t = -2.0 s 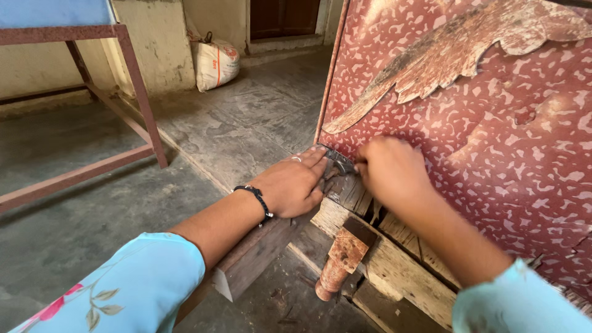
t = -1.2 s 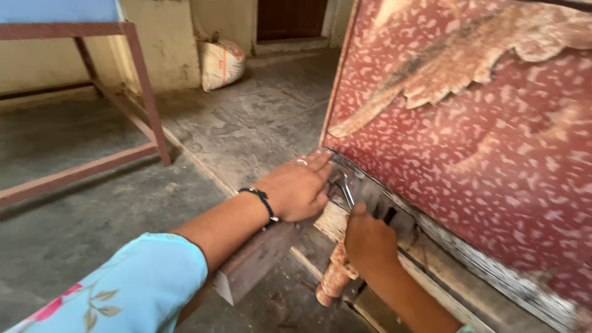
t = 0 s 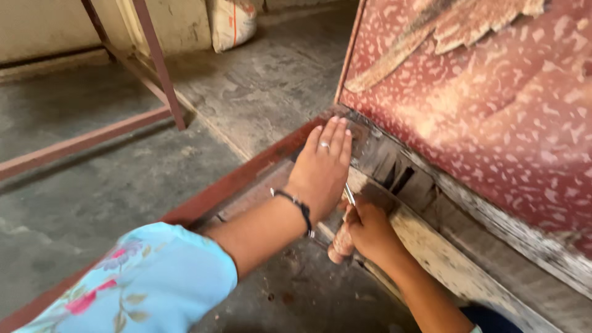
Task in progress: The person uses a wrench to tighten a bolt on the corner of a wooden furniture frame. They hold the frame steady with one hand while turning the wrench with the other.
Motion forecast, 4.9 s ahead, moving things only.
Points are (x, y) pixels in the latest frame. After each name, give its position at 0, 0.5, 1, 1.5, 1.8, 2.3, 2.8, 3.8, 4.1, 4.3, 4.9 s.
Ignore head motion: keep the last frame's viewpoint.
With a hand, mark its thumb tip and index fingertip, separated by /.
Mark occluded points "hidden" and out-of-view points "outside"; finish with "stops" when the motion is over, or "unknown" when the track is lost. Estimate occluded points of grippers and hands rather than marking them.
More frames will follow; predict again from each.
silver open-ended wrench: (350, 195) (326, 229) (290, 280) (292, 285) (307, 254) (340, 195) (352, 171) (344, 167) (345, 168) (327, 188) (270, 251)
left hand: (341, 170)/(346, 129) (306, 267)/(310, 229) (272, 308)/(260, 270) (282, 306)/(269, 274) (295, 279)/(278, 244) (329, 260)/(315, 207) (363, 244)/(343, 192) (361, 227)/(337, 176) (349, 216)/(340, 173) (347, 210)/(342, 170) (337, 241)/(324, 199)
right hand: (350, 210)/(345, 210) (336, 251)/(334, 250) (291, 296)/(291, 284) (283, 301)/(286, 288) (298, 276)/(304, 261) (357, 225)/(352, 201) (381, 183)/(363, 159) (363, 167)/(348, 157) (358, 159)/(359, 157) (364, 160)/(365, 157) (357, 216)/(349, 184)

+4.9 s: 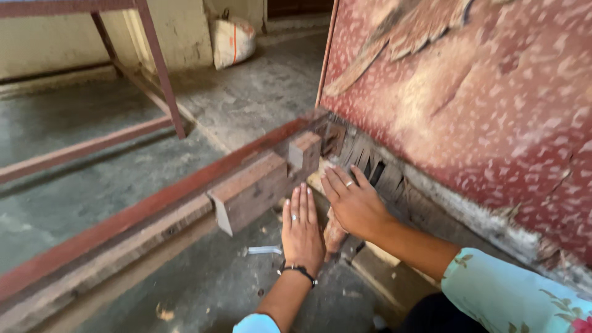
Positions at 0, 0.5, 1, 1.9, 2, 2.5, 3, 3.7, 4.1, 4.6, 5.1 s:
silver open-ended wrench: (265, 250) (265, 250) (265, 250) (277, 242) (288, 230) (339, 156) (343, 148) (338, 149) (337, 150) (333, 146) (332, 148)
small dark metal nut: hidden hidden hidden (266, 264) (275, 250) (323, 178) (319, 156) hidden hidden hidden hidden
left hand: (318, 231)/(306, 192) (282, 271)/(264, 236) (263, 283)/(243, 256) (268, 269)/(261, 262) (280, 255)/(271, 248) (329, 179)/(321, 180) (323, 157)/(320, 160) (316, 151)/(315, 152) (319, 151)/(319, 156) stops
right hand: (333, 204)/(325, 175) (289, 263)/(284, 232) (268, 258)/(264, 239) (278, 247)/(281, 238) (291, 237)/(293, 229) (347, 165)/(343, 157) (350, 159)/(349, 152) (347, 159)/(340, 151) (347, 160)/(341, 153) (341, 157)/(335, 148) (339, 156)/(331, 148)

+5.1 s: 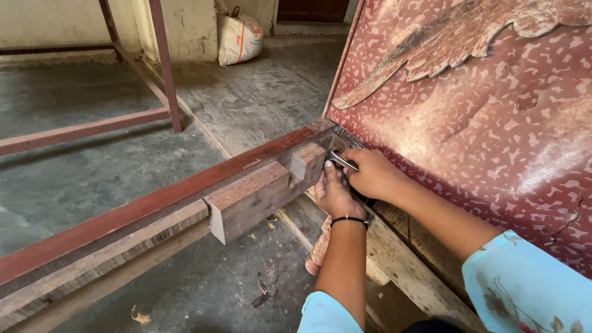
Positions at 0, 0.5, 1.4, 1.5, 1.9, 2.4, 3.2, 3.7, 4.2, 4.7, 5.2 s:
silver open-ended wrench: (343, 162) (340, 162) (341, 162) (338, 156) (290, 150) stops
left hand: (326, 164)/(330, 165) (334, 178)/(336, 180) (319, 176)/(323, 166) (320, 162)/(324, 153) (305, 159)/(313, 146) (303, 166)/(317, 138) stops
right hand: (348, 170)/(340, 160) (355, 173)/(346, 166) (361, 182)/(353, 175) (354, 180)/(341, 173) (330, 176)/(329, 163) (327, 172)/(329, 164) (326, 177)/(328, 171) (329, 173)/(329, 161) (326, 176)/(328, 164) (326, 175)/(327, 166) (324, 178)/(328, 172)

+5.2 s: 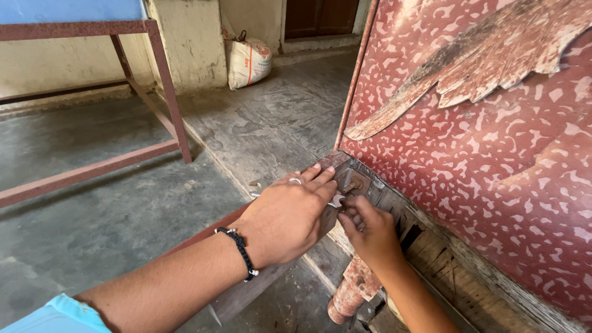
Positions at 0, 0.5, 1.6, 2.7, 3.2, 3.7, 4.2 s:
right hand: (341, 216)/(346, 208) (340, 218)/(343, 202) (368, 223)/(355, 200) (365, 218)/(352, 198) (361, 214)/(356, 214) (363, 218)/(351, 201) (360, 218)/(348, 200)

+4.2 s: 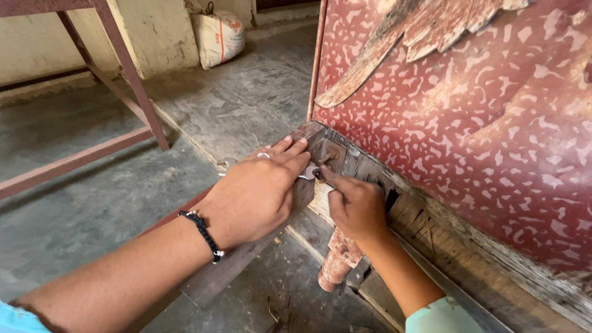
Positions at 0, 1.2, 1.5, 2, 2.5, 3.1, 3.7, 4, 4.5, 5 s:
right hand: (341, 189)/(328, 173) (342, 181)/(335, 182) (346, 187)/(335, 174) (346, 187)/(333, 167) (346, 182)/(339, 184) (344, 182)/(339, 182) (345, 186)/(335, 170) (343, 184)/(333, 166) (338, 187)/(331, 169) (342, 184)/(338, 178)

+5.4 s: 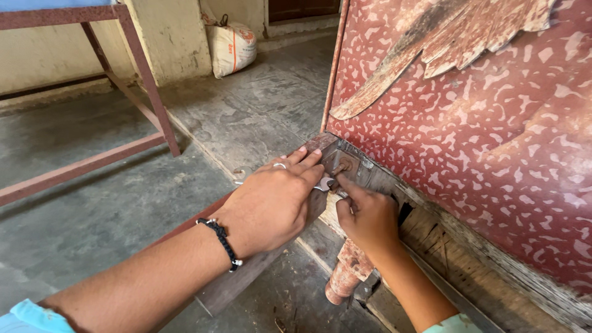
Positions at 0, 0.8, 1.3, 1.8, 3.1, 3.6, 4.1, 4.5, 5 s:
silver open-ended wrench: (282, 180) (283, 182) (282, 183) (355, 168) (349, 182) (343, 193) (330, 188) (341, 216) (354, 190)
small dark metal nut: (333, 184) (336, 182) hidden hidden (338, 170) (340, 174) stops
left hand: (297, 199)/(316, 166) (298, 201)/(316, 166) (298, 201)/(314, 166) (306, 203)/(307, 146) (303, 203)/(308, 159) (303, 203)/(312, 165) (300, 203)/(309, 166) stops
right hand: (346, 197)/(340, 177) (348, 195)/(343, 176) (340, 194)/(327, 190) (397, 166)/(382, 149) (370, 203)/(369, 194) (340, 206)/(330, 216) (309, 197)/(319, 178) (341, 237)/(343, 225) (364, 204)/(363, 203)

